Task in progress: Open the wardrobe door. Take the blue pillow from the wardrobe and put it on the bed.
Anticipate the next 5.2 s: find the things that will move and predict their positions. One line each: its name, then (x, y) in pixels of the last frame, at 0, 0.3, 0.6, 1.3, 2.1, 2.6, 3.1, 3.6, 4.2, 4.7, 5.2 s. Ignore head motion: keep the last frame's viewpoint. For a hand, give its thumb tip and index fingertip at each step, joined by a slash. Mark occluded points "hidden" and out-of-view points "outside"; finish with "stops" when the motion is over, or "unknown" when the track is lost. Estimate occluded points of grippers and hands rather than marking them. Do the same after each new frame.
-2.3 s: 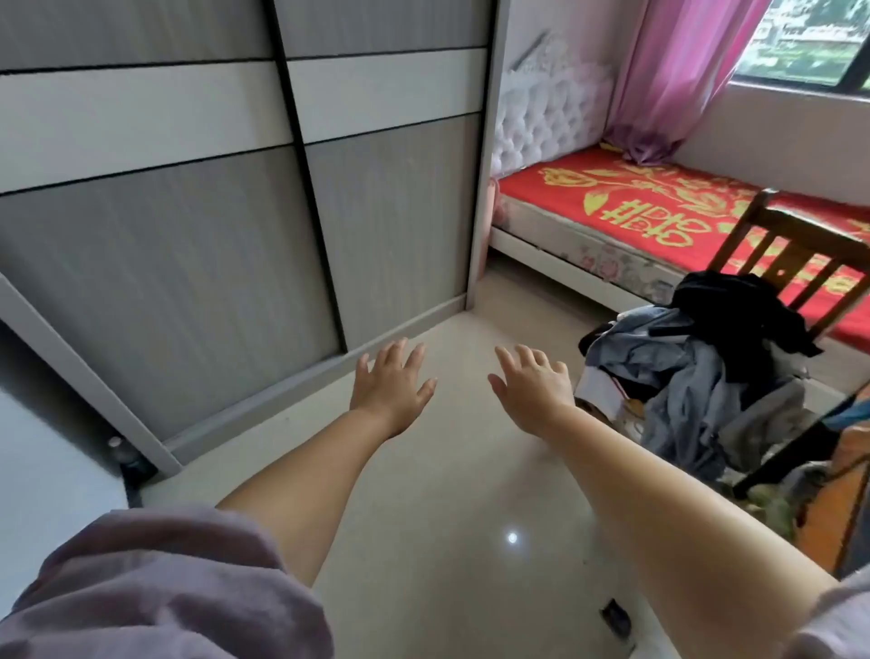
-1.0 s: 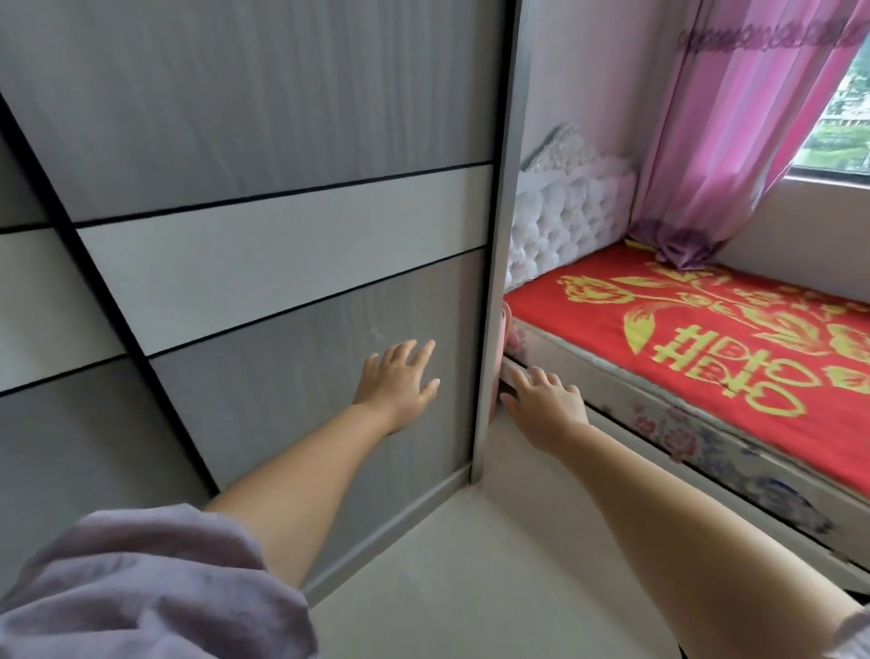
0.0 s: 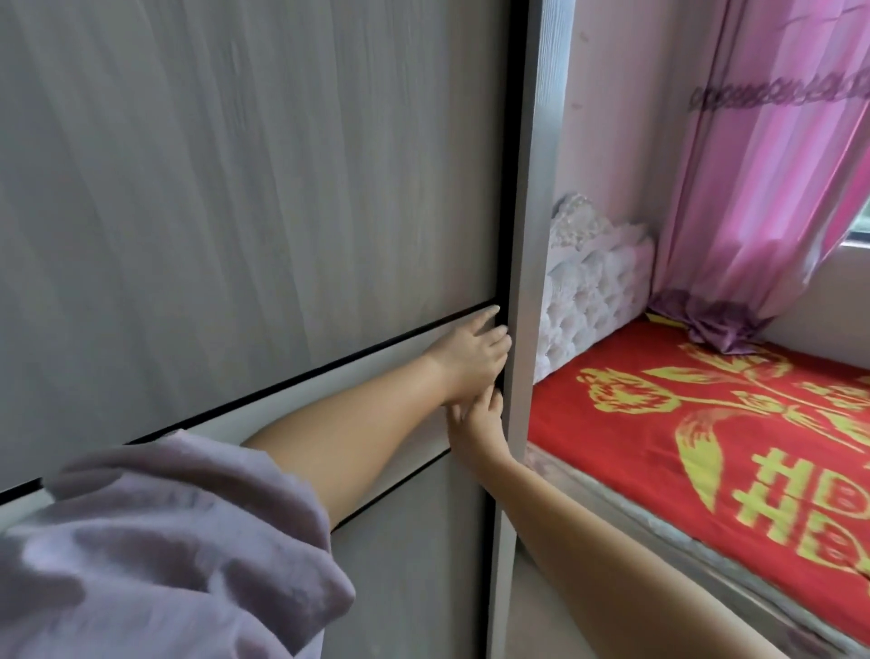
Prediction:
gray sliding wardrobe door with white stripe: (272, 312) (288, 295) (281, 319) (43, 449) hidden hidden hidden hidden hidden hidden hidden
blue pillow: hidden hidden hidden hidden (281, 627) (281, 627) (281, 627) (281, 627) (281, 627) (281, 627) (275, 601)
left hand: (491, 359)/(498, 336) (485, 352)/(501, 329) (487, 356)/(504, 333) (356, 396)/(359, 394) outside outside outside outside (256, 617)/(247, 599) (240, 605)/(229, 580) (256, 640)/(234, 619)
right hand: (457, 410)/(479, 382) (463, 390)/(498, 373) (458, 399)/(493, 377) (364, 457)/(376, 467) outside outside outside (223, 643)/(253, 617) (305, 575)/(312, 552) (302, 561)/(298, 537) (309, 588)/(310, 560)

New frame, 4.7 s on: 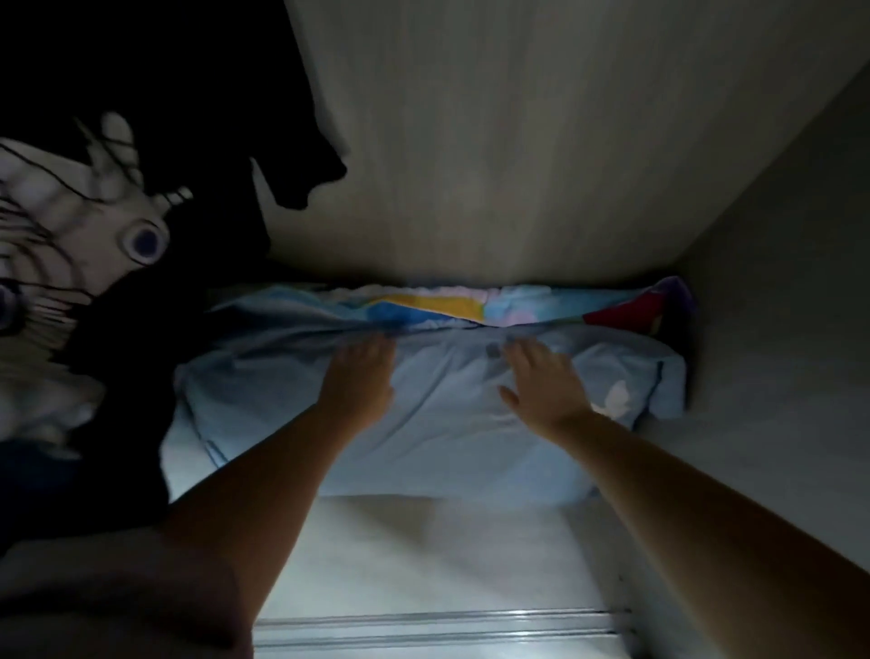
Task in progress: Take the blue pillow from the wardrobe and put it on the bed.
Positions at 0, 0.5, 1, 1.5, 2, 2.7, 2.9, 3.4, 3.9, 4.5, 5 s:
blue pillow: (442, 414) (437, 424) (445, 471) (515, 550) outside hidden hidden hidden hidden hidden hidden
left hand: (389, 382)/(386, 333) (396, 432)/(379, 378) (354, 446)/(347, 444) (362, 413)/(349, 389) outside/(642, 630) unknown
right hand: (497, 382)/(507, 336) (488, 418)/(506, 374) (505, 500)/(525, 469) (565, 522)/(598, 481) outside unknown

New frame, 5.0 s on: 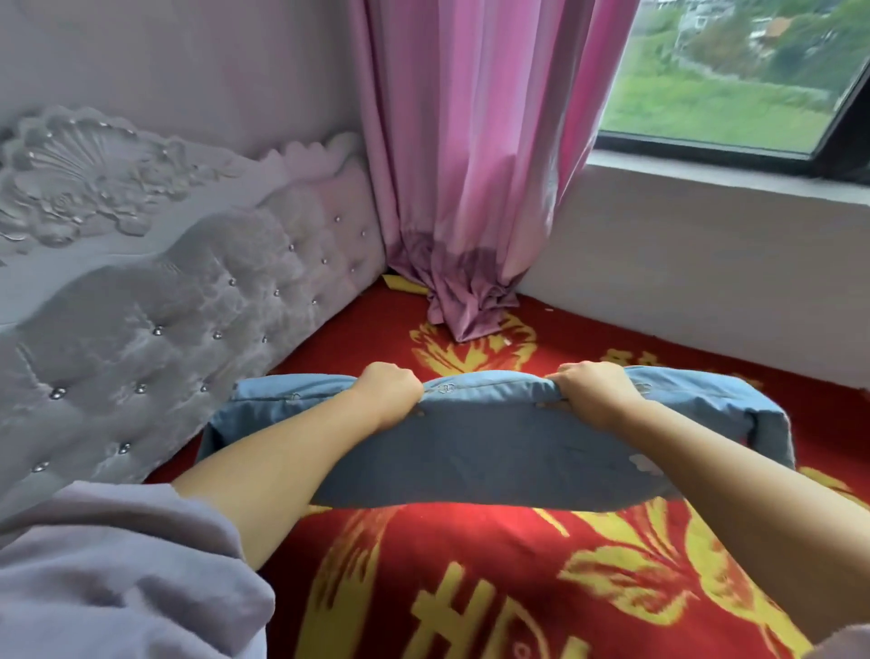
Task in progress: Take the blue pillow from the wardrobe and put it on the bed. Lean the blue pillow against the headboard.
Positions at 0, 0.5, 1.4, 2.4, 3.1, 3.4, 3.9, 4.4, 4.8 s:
blue pillow: (496, 442) (435, 389) (388, 279) (377, 324) (388, 314) stops
left hand: (418, 407)/(404, 394) (369, 340)/(358, 335) (346, 267)/(329, 276) (319, 358)/(298, 380) (349, 334)/(321, 334) (354, 266)/(343, 259) (317, 212)/(315, 209) (298, 219)/(300, 216) (355, 214)/(356, 210)
right hand: (532, 400)/(544, 388) (454, 332)/(478, 325) (382, 222)/(400, 214) (389, 310)/(382, 301) (403, 301)/(398, 295) (397, 244)/(389, 233) (372, 185)/(365, 173) (344, 203)/(344, 190) (416, 203)/(416, 189)

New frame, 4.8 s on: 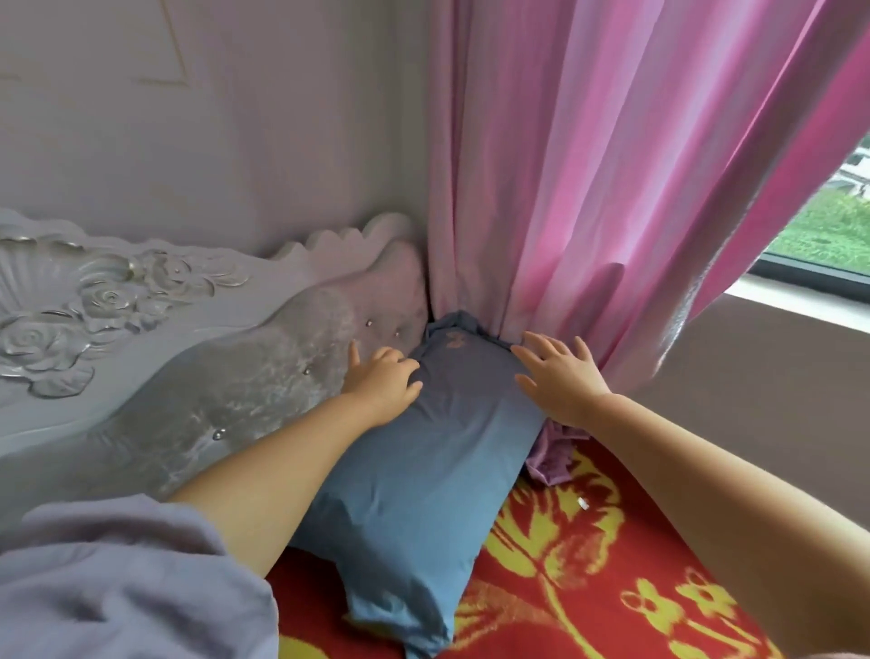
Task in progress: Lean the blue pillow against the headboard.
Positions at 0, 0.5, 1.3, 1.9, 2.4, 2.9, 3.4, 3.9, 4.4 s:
left hand: (419, 379)/(416, 362) (416, 463)/(401, 445) (210, 639)/(210, 618) outside outside outside outside outside unknown
right hand: (517, 373)/(513, 342) (521, 428)/(500, 402) (318, 610)/(319, 555) outside outside outside outside outside unknown

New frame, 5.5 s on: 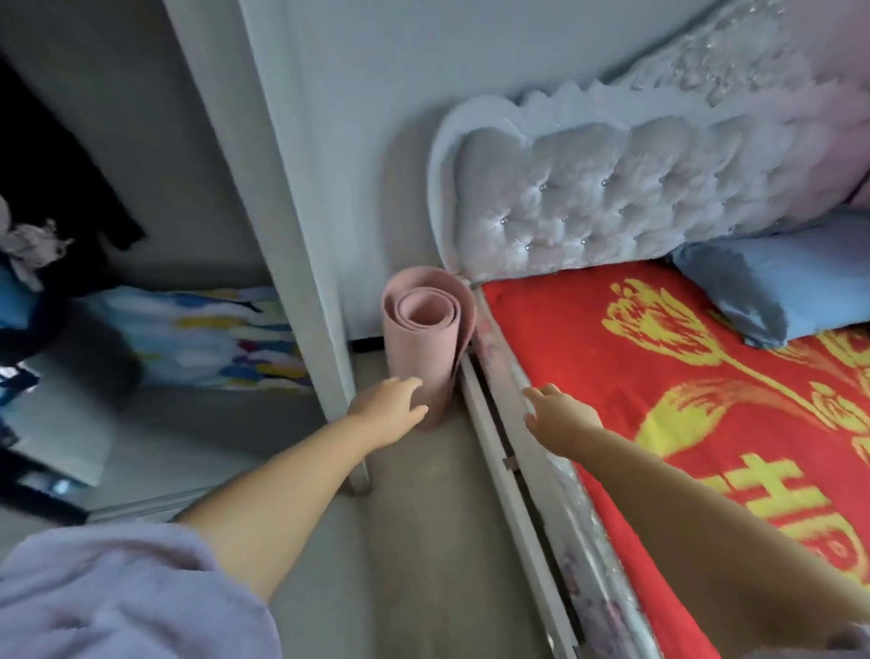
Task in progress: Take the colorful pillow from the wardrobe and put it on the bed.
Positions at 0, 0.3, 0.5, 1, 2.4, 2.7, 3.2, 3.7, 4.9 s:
colorful patterned pillow: (211, 340) (211, 340) (211, 340) (211, 340) (253, 330) (251, 332) (231, 310) (207, 306) (134, 620)
left hand: (426, 403)/(420, 379) (209, 411)/(209, 390) (138, 411)/(139, 390) (114, 313)/(112, 306) (217, 317)/(214, 303) (207, 316)/(209, 310) (175, 269)/(178, 273) (148, 248)/(157, 250) (136, 481)/(168, 458)
right hand: (531, 408)/(524, 392) (327, 413)/(329, 400) (247, 399)/(252, 388) (218, 307)/(220, 299) (269, 313)/(279, 296) (267, 318)/(273, 306) (248, 285)/(256, 283) (208, 266)/(226, 265) (130, 639)/(163, 652)

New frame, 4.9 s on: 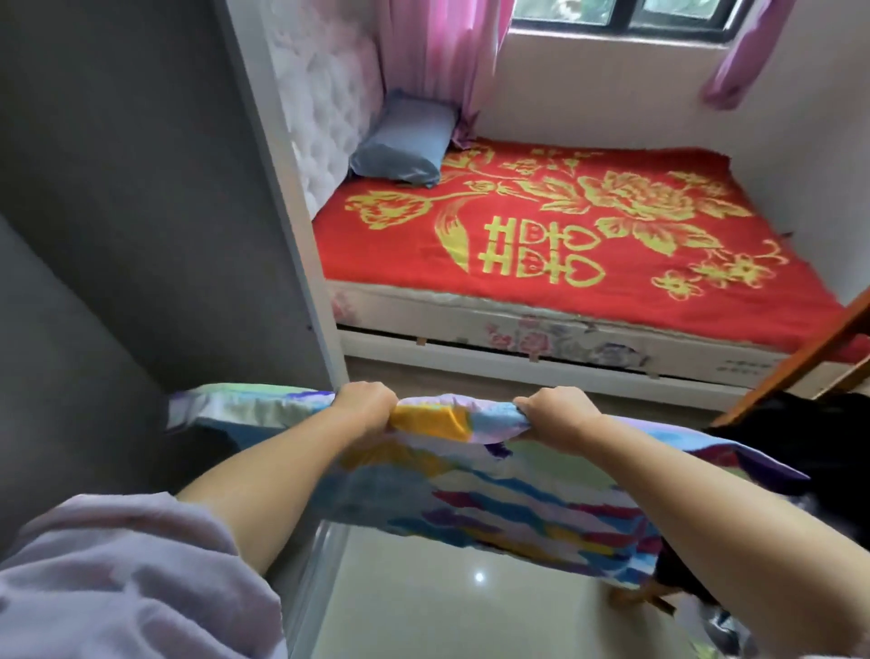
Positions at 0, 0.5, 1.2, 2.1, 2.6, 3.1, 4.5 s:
colorful patterned pillow: (483, 476) (545, 391) (501, 236) (417, 173) (394, 219) (396, 227) (370, 203)
left hand: (398, 434)/(385, 421) (465, 348)/(459, 344) (453, 215)/(447, 216) (390, 174)/(384, 179) (358, 198)/(358, 196) (370, 216)/(361, 218) (329, 219)/(315, 212)
right hand: (513, 424)/(521, 415) (589, 333)/(585, 333) (534, 196)/(536, 201) (435, 140)/(434, 143) (416, 212)/(426, 204) (430, 240)/(436, 246) (396, 232)/(410, 235)

